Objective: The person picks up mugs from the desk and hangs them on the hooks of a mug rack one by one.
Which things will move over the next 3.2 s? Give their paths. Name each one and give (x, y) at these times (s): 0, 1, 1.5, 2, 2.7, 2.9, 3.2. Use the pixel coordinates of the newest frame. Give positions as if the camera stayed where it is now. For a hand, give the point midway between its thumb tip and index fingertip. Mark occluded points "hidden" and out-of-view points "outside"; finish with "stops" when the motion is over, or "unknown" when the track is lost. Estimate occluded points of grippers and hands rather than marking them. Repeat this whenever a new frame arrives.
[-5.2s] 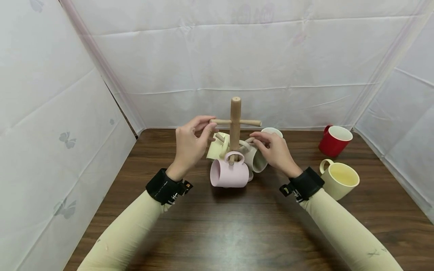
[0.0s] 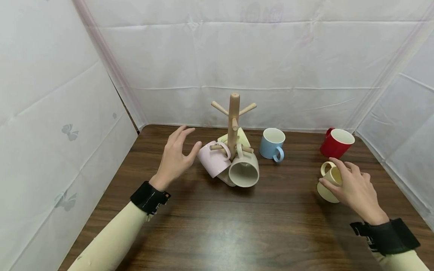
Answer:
pale yellow mug: (330, 185) (331, 186) (332, 186) (325, 176) (296, 161) (287, 160) (272, 162)
left hand: (191, 137) (193, 152) (196, 157) (196, 156) (207, 154) (210, 156) (220, 160)
right hand: (321, 170) (321, 175) (323, 175) (318, 167) (296, 160) (287, 161) (275, 163)

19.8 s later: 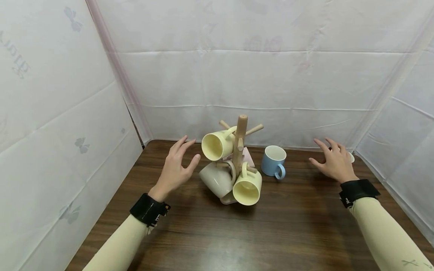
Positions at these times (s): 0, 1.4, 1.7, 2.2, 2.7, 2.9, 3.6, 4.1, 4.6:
red mug: hidden (333, 164) (333, 163) (333, 164) (336, 163) (337, 159) (329, 148) (318, 147) (302, 153)
right hand: (309, 150) (325, 154) (324, 155) (324, 156) (330, 156) (333, 153) (327, 145) (319, 147) (305, 155)

